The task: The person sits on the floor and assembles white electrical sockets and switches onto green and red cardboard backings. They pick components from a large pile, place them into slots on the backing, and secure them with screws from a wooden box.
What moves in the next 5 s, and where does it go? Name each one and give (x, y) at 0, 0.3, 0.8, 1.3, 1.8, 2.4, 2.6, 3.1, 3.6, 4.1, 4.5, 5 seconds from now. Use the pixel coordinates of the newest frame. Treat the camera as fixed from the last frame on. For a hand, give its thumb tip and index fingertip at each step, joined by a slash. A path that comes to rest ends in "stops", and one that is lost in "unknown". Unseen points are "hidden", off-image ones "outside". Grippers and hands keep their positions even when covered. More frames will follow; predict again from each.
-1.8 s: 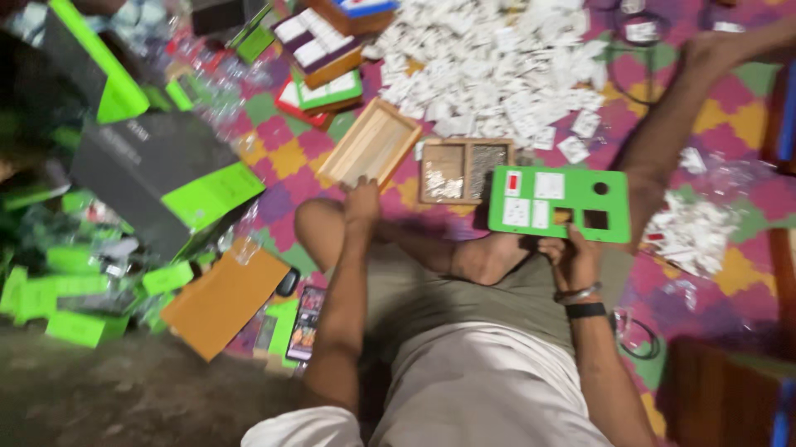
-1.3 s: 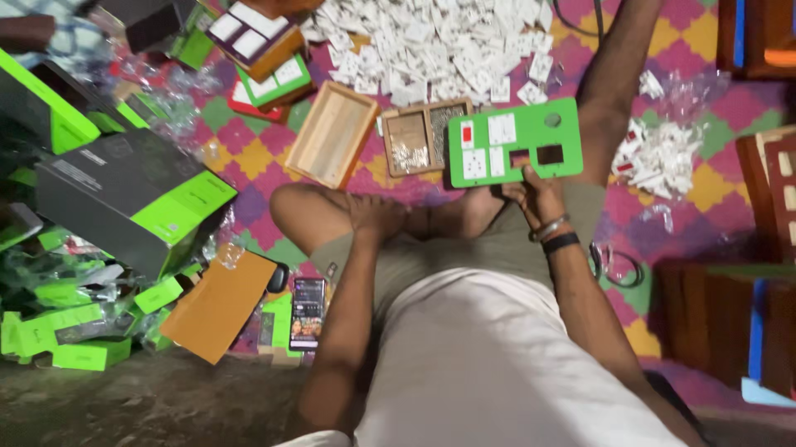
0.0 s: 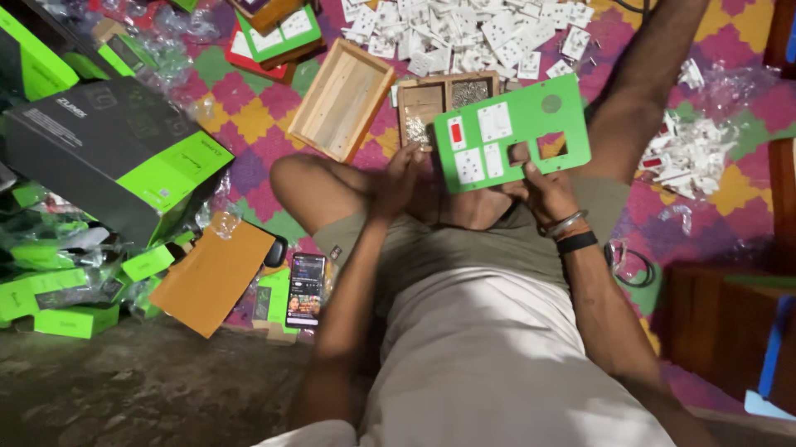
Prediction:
green switchboard panel: (512, 133) (443, 133) (374, 121) (374, 118) (435, 141) (406, 120) (412, 121) (415, 124) (417, 127) (417, 127) (412, 121) (417, 114)
white five-pin socket: hidden hidden hidden (461, 45) (437, 157) (423, 132) (428, 133) (429, 136) (433, 139) (432, 137) (427, 132) (430, 127)
left hand: (420, 156)/(421, 144) (367, 138)/(395, 123) (303, 144)/(325, 123) (308, 140)/(334, 122) (364, 145)/(391, 131) (338, 140)/(366, 115) (346, 137)/(374, 116) (346, 132)/(375, 113) (353, 137)/(379, 119) (352, 134)/(379, 119) (343, 137)/(367, 120) (351, 139)/(375, 123)
right hand: (528, 167)/(519, 158) (464, 175)/(456, 172) (499, 36)/(507, 39) (470, 14)/(474, 11) (441, 144)/(436, 130) (498, 124)/(514, 122) (494, 125)/(506, 128) (495, 125)/(508, 126) (495, 126)/(508, 123) (494, 125)/(509, 124) (495, 124)/(508, 120) (482, 129)/(482, 119)

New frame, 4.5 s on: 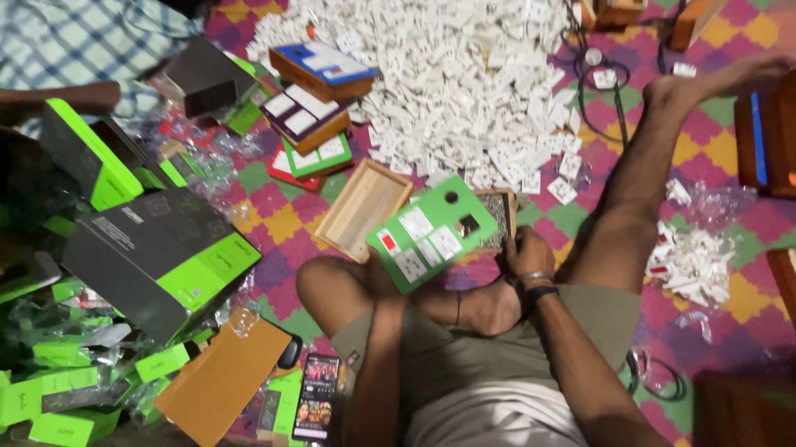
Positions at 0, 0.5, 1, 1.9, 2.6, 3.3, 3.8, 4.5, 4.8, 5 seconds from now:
green switchboard panel: (432, 232) (436, 226) (441, 227) (429, 222) (416, 270) (461, 234) stops
white five-pin socket: (445, 242) (448, 238) (456, 239) (447, 232) (432, 275) (473, 249) stops
left hand: (369, 246)/(390, 231) (376, 248)/(397, 233) (385, 242)/(402, 231) (391, 242)/(412, 234) (396, 174)/(418, 168) (407, 241)/(415, 234) (407, 250)/(425, 239) (412, 245)/(428, 235) (404, 245)/(421, 235) (420, 252)/(418, 243)
right hand: (507, 236)/(518, 233) (494, 239)/(494, 230) (490, 240)/(496, 237) (502, 244)/(501, 241) (484, 277)/(480, 279) (475, 238)/(476, 235) (473, 241)/(474, 237) (472, 241)/(478, 240) (476, 236)/(501, 225) (508, 219)/(514, 219)

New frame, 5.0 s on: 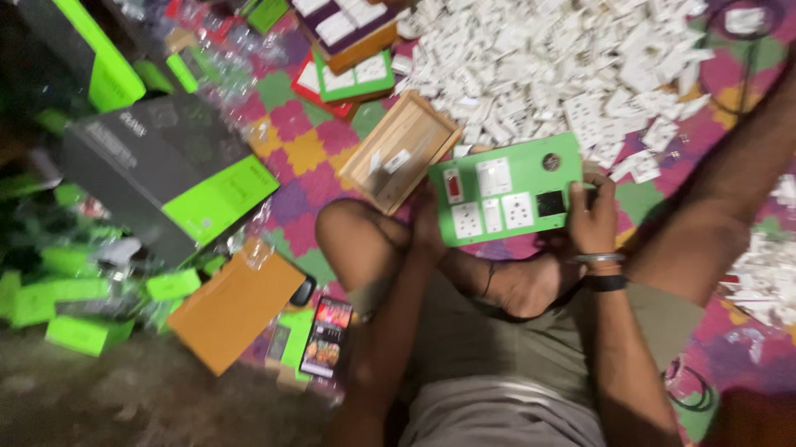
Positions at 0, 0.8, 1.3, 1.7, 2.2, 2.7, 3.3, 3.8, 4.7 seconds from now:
green switchboard panel: (507, 190) (612, 184) (607, 182) (605, 184) (595, 184) (544, 187) (521, 188) (524, 180) (500, 162)
white five-pin socket: (517, 210) (611, 210) (602, 207) (599, 207) (588, 208) (552, 213) (535, 211) (534, 201) (516, 179)
small white switch piece: (397, 161) (399, 127) (455, 182) (464, 168) (479, 147) stops
left hand: (454, 199)/(453, 187) (403, 134)/(387, 122) (443, 197)/(440, 180) (435, 113)/(421, 93) (402, 184)/(399, 169) (472, 170)/(498, 165) (449, 183)/(478, 178) (451, 176)/(477, 164) (433, 173)/(450, 160)
right hand: (575, 185)/(581, 184) (709, 190)/(668, 206) (698, 195)/(656, 213) (690, 197)/(652, 211) (680, 191)/(643, 206) (632, 191)/(601, 207) (611, 193)/(589, 198) (589, 203)/(591, 195) (551, 211)/(548, 210)

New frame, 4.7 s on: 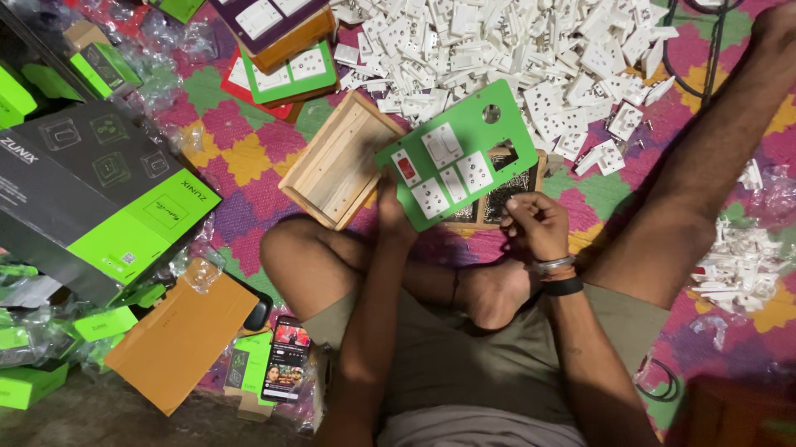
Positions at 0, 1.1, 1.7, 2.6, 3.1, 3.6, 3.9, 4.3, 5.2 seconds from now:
green switchboard panel: (456, 154) (475, 166) (481, 161) (518, 171) (443, 166) (381, 150) (393, 153) (447, 155) (452, 166)
white five-pin socket: (474, 171) (492, 183) (500, 175) (510, 194) (427, 156) (362, 142) (375, 143) (436, 148) (441, 158)
left hand: (385, 170)/(404, 153) (408, 175)/(426, 160) (407, 169)/(431, 152) (517, 259)/(515, 198) (401, 216)/(417, 179) (344, 200)/(363, 167) (356, 198)/(375, 171) (407, 208)/(419, 199) (408, 200)/(428, 177)
right hand: (511, 204)/(509, 202) (506, 202)/(503, 196) (511, 189)/(527, 190) (540, 182)/(552, 181) (472, 149)/(480, 143) (450, 206)/(455, 199) (451, 218)/(447, 209) (479, 168)/(478, 163) (456, 179)/(458, 173)

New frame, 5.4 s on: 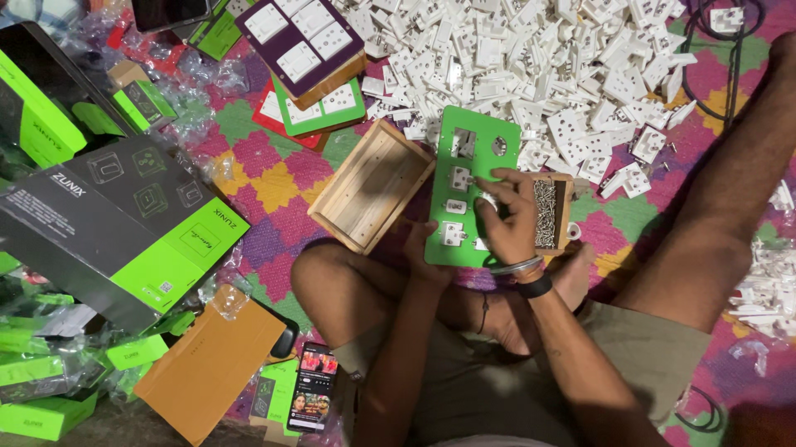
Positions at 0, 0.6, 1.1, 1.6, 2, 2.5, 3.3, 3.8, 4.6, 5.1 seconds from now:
green switchboard panel: (471, 186) (471, 187) (411, 171) (431, 174) (487, 192) (488, 197) (491, 208) (492, 203) (525, 174) (471, 169)
white five-pin socket: (460, 179) (460, 180) (391, 161) (418, 164) (478, 182) (481, 191) (486, 201) (490, 199) (535, 190) (487, 187)
left hand: (427, 224)/(444, 206) (429, 224)/(448, 210) (372, 215)/(388, 188) (395, 215)/(415, 196) (444, 229)/(462, 208) (456, 232)/(475, 201) (457, 238)/(480, 190) (465, 238)/(489, 192) (446, 202)/(444, 176) (392, 198)/(419, 174)
right hand: (481, 207)/(480, 186) (493, 202)/(484, 185) (487, 229)/(490, 231) (486, 232)/(483, 225) (495, 181)/(494, 173) (481, 184)/(481, 175) (489, 177)/(500, 171) (499, 182)/(517, 174) outside outside

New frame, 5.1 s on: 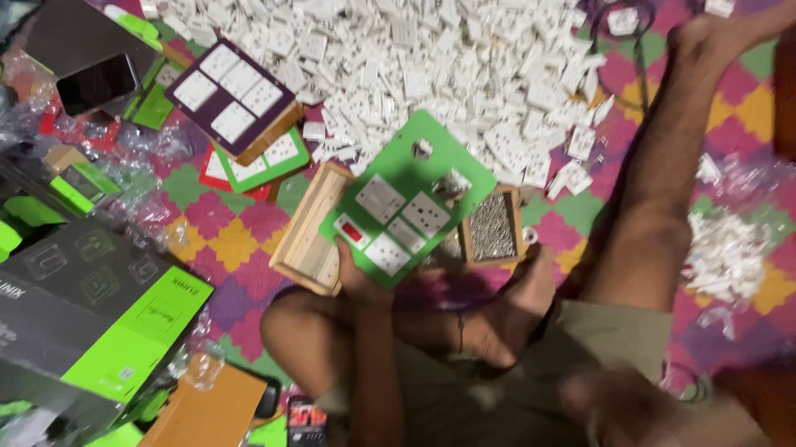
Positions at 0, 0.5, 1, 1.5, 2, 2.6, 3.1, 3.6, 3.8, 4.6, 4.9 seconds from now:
green switchboard panel: (408, 199) (405, 192) (406, 198) (425, 203) (421, 196) (437, 204) (417, 199) (409, 201) (409, 199) (419, 204) (428, 209)
white five-pin socket: (425, 214) (425, 210) (425, 211) (445, 216) (443, 209) (461, 220) (439, 213) (430, 212) (430, 209) (442, 218) (450, 226)
white rocker switch: hidden hidden hidden (523, 139) (489, 190) (478, 208) (461, 197) (448, 194) (449, 192) (462, 203) (470, 211)
left hand: (335, 237)/(360, 210) (332, 235)/(357, 208) (337, 228)/(367, 208) (358, 227)/(380, 207) (354, 226)/(375, 206) (372, 227)/(391, 210) (349, 231)/(373, 208) (340, 233)/(364, 209) (340, 231)/(365, 208) (353, 233)/(374, 212) (361, 232)/(380, 212)
right hand: outside (742, 39)/(763, 21) (512, 140)/(520, 112) (520, 150)/(534, 138) (502, 204)/(502, 193) (484, 198)/(475, 183) (498, 199)/(497, 189) (514, 150)/(509, 121) (516, 149)/(511, 119) (501, 210)/(502, 200) (498, 213)/(499, 210)

